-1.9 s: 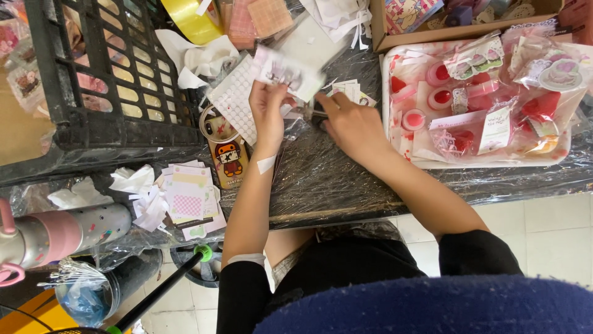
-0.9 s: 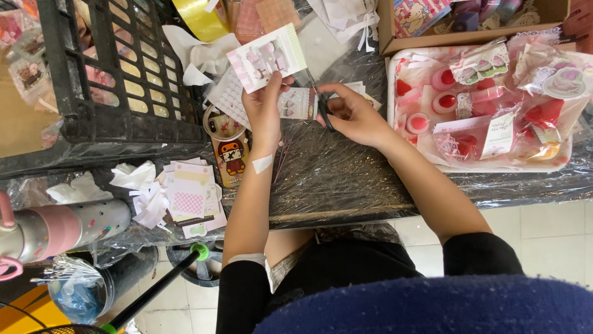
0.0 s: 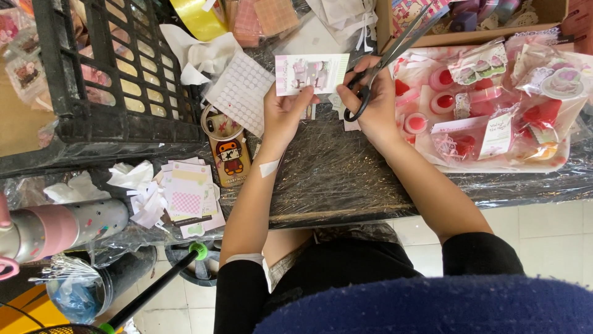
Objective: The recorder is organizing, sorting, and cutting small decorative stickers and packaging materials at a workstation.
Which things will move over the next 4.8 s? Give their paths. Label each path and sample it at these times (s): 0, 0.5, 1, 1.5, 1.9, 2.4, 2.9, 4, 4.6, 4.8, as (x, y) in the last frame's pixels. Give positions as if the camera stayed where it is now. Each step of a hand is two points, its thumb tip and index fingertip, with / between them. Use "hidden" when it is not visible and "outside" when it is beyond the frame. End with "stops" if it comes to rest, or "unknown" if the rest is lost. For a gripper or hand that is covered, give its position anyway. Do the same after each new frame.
pink and green illustrated card: (311, 74) (313, 71) (313, 69) (320, 71) (307, 72) (295, 69) (299, 74) (293, 73) (317, 89) (321, 85)
black-handled scissors: (380, 65) (381, 64) (379, 63) (394, 58) (366, 75) (325, 100) (329, 100) (341, 95) (378, 70) (376, 70)
left hand: (309, 89)/(308, 78) (288, 80)/(306, 79) (291, 80)/(306, 79) (317, 90)/(321, 85) (311, 87)/(312, 79) (298, 84)/(298, 75) (304, 87)/(304, 81) (296, 84)/(280, 67) (304, 93)/(307, 82) (305, 90)/(307, 76)
right hand: (339, 89)/(358, 69) (338, 90)/(356, 71) (337, 90)/(354, 72) (352, 79)/(370, 62) (347, 84)/(349, 70) (317, 128)/(318, 114) (317, 131)/(325, 115) (323, 124)/(325, 110) (337, 98)/(352, 77) (334, 101)/(349, 77)

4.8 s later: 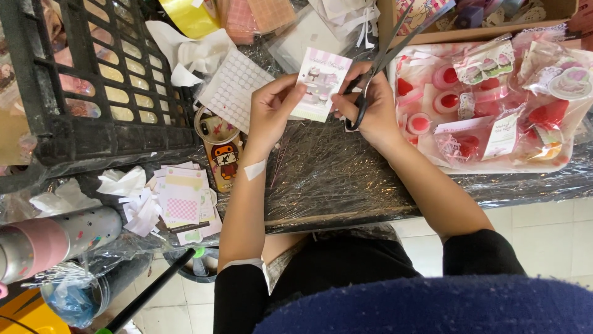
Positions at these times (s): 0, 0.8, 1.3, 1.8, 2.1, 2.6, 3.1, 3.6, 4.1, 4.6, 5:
pink and green illustrated card: (320, 84) (335, 63) (331, 60) (333, 62) (332, 62) (330, 61) (326, 58) (304, 52) (314, 63) stops
black-handled scissors: (376, 68) (383, 61) (380, 62) (380, 63) (379, 63) (379, 64) (374, 68) (343, 88) (399, 66) stops
left hand: (303, 89)/(305, 75) (301, 83)/(316, 83) (307, 90)/(312, 79) (309, 91)/(313, 80) (308, 92)/(313, 81) (307, 90)/(311, 81) (304, 89)/(308, 79) (284, 82)/(289, 75) (291, 84)/(294, 80) stops
right hand: (333, 100)/(349, 76) (344, 88)/(354, 62) (342, 89)/(351, 73) (343, 89)/(352, 74) (341, 90)/(352, 73) (341, 89)/(351, 68) (338, 93)/(347, 78) (323, 114)/(326, 96) (355, 84)/(370, 69) stops

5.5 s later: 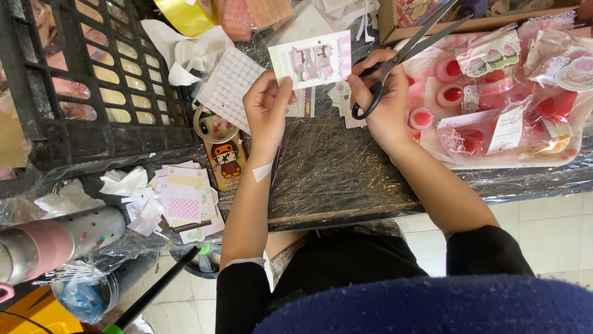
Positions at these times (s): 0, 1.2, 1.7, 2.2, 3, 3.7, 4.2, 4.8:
pink and green illustrated card: (310, 61) (288, 66) (294, 69) stops
black-handled scissors: (395, 61) (324, 95) (327, 92) stops
left hand: (288, 81)/(291, 75) (295, 85)/(296, 79) (301, 87)/(303, 82) (303, 88)/(303, 82) (304, 89)/(304, 83) (303, 88)/(302, 81) stops
right hand: (350, 79)/(369, 65) (313, 132)/(323, 112) (312, 131)/(325, 105) (318, 128)/(320, 113) (316, 129)/(326, 113) (319, 125)/(321, 116) stops

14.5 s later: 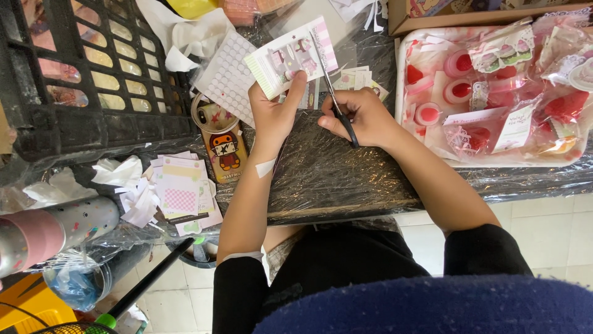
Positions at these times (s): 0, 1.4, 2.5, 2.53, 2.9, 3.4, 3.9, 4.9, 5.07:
pink and green illustrated card: (291, 58) (302, 64) (301, 64) (301, 64) (301, 64) (300, 64) (301, 63) (310, 69) (311, 70)
left hand: (302, 76)/(301, 67) (312, 82)/(313, 77) (311, 82)/(311, 77) (311, 82)/(311, 77) (311, 82)/(311, 76) (311, 83)/(310, 76) (311, 82)/(310, 76) (318, 87)/(319, 81) (318, 87)/(319, 81)

